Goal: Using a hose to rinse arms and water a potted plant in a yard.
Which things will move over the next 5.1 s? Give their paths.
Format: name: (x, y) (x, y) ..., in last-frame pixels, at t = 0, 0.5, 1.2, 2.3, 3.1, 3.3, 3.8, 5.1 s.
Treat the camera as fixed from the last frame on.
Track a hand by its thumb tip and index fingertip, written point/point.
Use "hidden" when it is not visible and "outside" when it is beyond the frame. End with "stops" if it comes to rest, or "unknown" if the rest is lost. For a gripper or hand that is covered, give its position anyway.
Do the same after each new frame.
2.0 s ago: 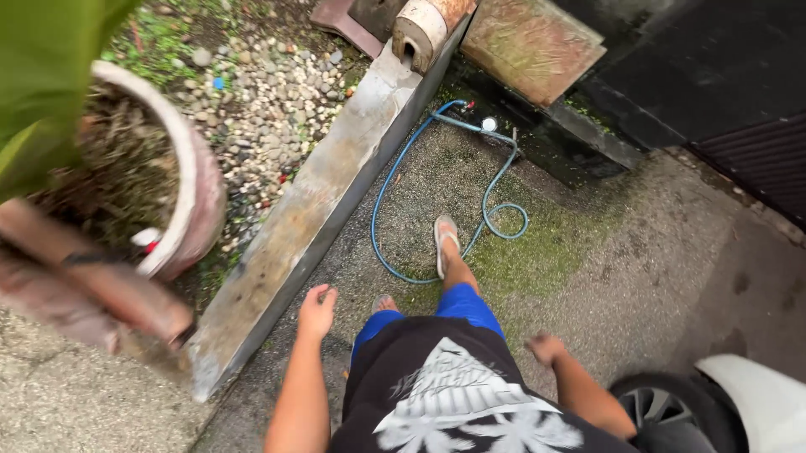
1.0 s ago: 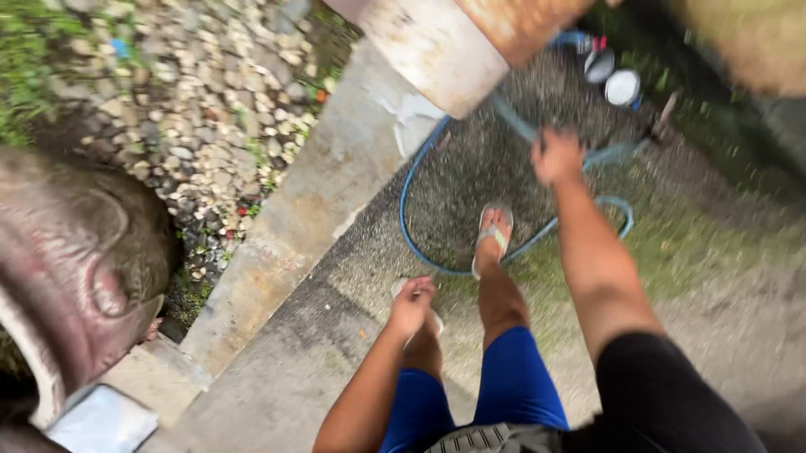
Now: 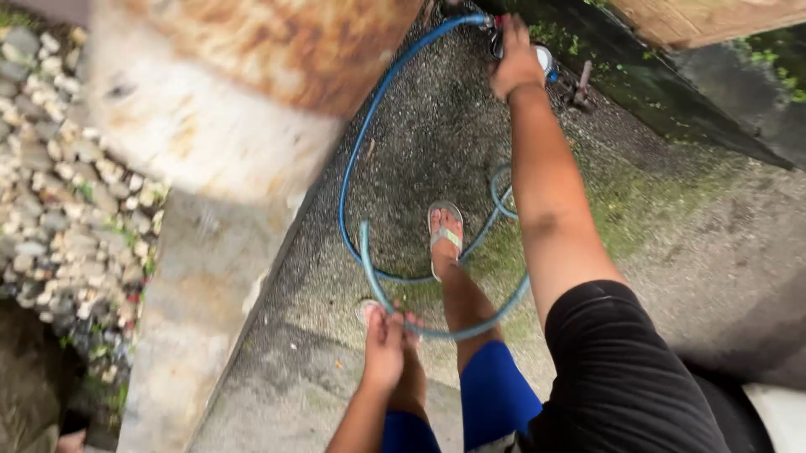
blue garden hose: (485, 325) (484, 328) (480, 349) outside outside outside outside outside
left hand: (396, 311)/(400, 301) (397, 314)/(400, 303) (403, 386)/(403, 364) outside outside outside outside outside
right hand: (502, 73)/(511, 12) (498, 74)/(514, 16) (359, 230)/(347, 218) outside outside outside outside outside

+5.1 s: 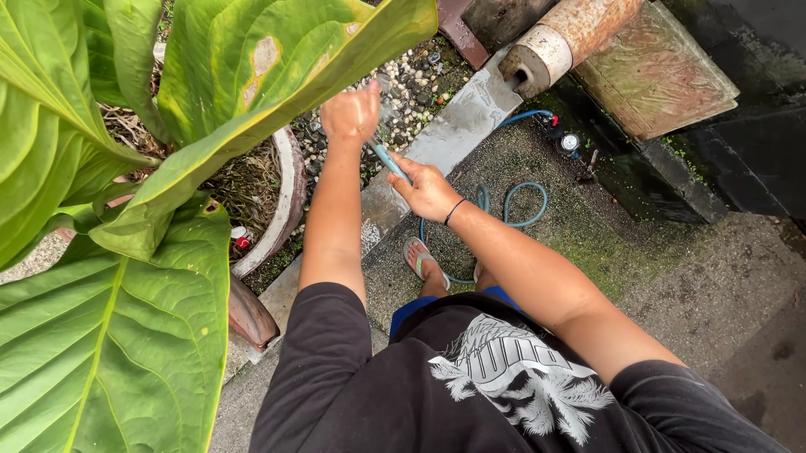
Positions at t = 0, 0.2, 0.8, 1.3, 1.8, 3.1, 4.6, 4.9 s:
blue garden hose: (508, 216) (508, 217) (510, 212) (527, 200) (463, 211) (501, 156) (508, 148) (490, 154)
left hand: (372, 80)/(365, 117) (365, 92)/(362, 88) (358, 79)/(363, 91) (424, 161)/(411, 141) (434, 177)/(433, 154) (426, 156)/(433, 159) (434, 138)/(423, 130) (437, 138)/(422, 128)
right hand: (393, 179)/(385, 154) (396, 177)/(389, 151) (395, 168)/(390, 143) (414, 106)/(430, 90) (428, 42)/(419, 45) (553, 126)/(552, 126) (528, 198)/(531, 206) (517, 178)/(517, 175)

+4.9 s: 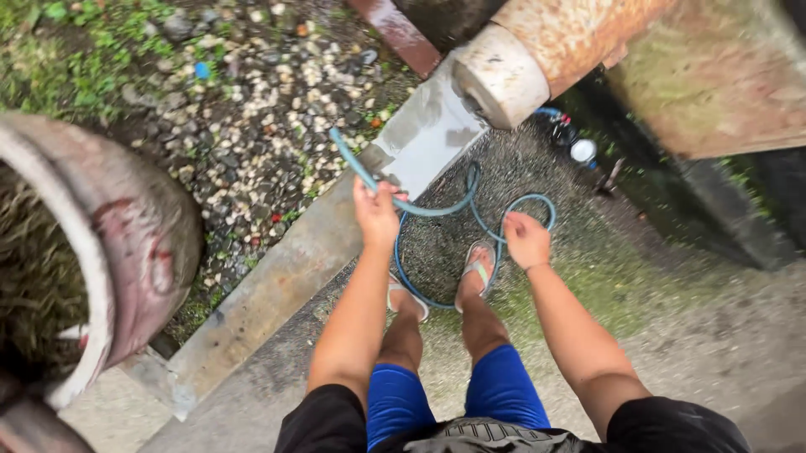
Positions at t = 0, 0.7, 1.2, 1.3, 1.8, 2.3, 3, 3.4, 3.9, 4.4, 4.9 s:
blue garden hose: (460, 205) (386, 396) (321, 402) (323, 388) outside outside outside outside outside outside outside
left hand: (384, 184)/(365, 168) (364, 358)/(333, 317) (271, 369)/(249, 329) (273, 359)/(252, 322) (213, 230)/(245, 212) (233, 220)/(258, 209) (213, 206)/(257, 218) (228, 236)/(255, 242) (173, 295)/(224, 274) (145, 332)/(199, 323) (210, 378)/(274, 344)
right hand: (506, 224)/(506, 218) (208, 229)/(234, 245) (243, 282)/(236, 275) (251, 329)/(247, 308) outside/(236, 440) outside outside outside/(217, 452) outside/(235, 428) outside/(244, 437) outside

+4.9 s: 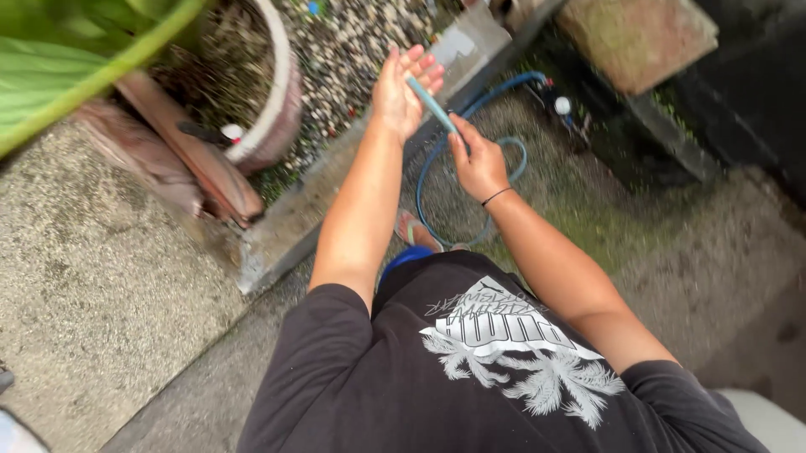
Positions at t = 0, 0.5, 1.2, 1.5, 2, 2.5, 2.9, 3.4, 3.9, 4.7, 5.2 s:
blue garden hose: (516, 170) (524, 208) (477, 226) (439, 278) (425, 241) (449, 247) (477, 258) (488, 259) (444, 320) (316, 420) (283, 387)
left hand: (390, 52)/(420, 51) (433, 127)/(438, 121) (330, 244)/(319, 232) (333, 262)/(329, 254) (397, 297)/(401, 276) (381, 302)/(392, 300) (299, 378)/(296, 373) (358, 389)/(360, 391) outside outside outside
right hand: (453, 142)/(453, 120) (559, 189)/(562, 174) (496, 197)/(494, 190) (420, 213)/(424, 203) (496, 221)/(493, 217) (517, 231)/(516, 222) (507, 216)/(504, 219) (532, 220)/(529, 215) (374, 235)/(372, 233) (146, 340)/(148, 332) (118, 292)/(118, 297)

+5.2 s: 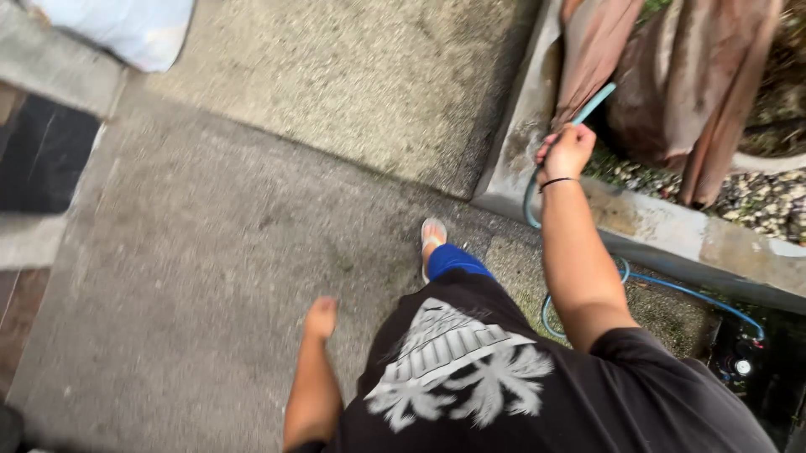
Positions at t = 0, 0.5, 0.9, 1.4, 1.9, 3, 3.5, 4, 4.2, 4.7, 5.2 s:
blue garden hose: (547, 308) (446, 150) (484, 178) (602, 268) (563, 250) (482, 137) (500, 83) (505, 146) (522, 132) (500, 99) (500, 99)
left hand: (336, 299)/(335, 300) (295, 288)/(290, 300) (299, 255)/(297, 260) (297, 243)/(288, 250) (481, 156)/(466, 137) outside outside (251, 299)/(247, 303) (246, 386)/(246, 385) (184, 328)/(191, 330) (149, 226)/(160, 233)
right hand: (573, 126)/(567, 127) (504, 12)/(499, 12) (559, 77)/(560, 80) (579, 153)/(585, 153) (546, 93)/(546, 98) (564, 215)/(568, 213) (576, 115)/(584, 114) (480, 175)/(488, 182) (472, 192)/(476, 194) (412, 144)/(427, 159) (412, 134)/(424, 150)

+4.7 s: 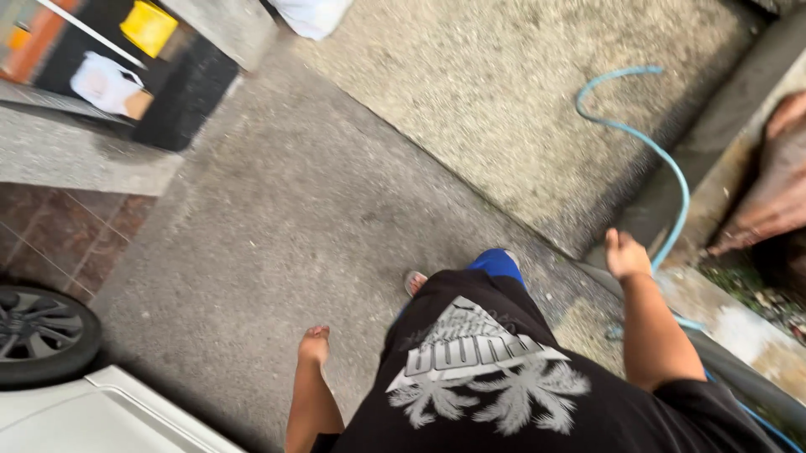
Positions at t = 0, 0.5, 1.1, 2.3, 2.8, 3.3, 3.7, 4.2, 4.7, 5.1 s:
left hand: (325, 328)/(325, 329) (314, 221)/(316, 227) (285, 83)/(283, 98) outside outside outside (655, 132)/(646, 124) (664, 302)/(655, 292) (640, 350)/(635, 335) (736, 443)/(725, 424)
right hand: (610, 233)/(613, 247) (606, 218)/(602, 231) outside (455, 34)/(459, 61) (478, 121)/(477, 135) (460, 182)/(451, 192) (408, 215)/(399, 216) (410, 355)/(402, 348) outside outside

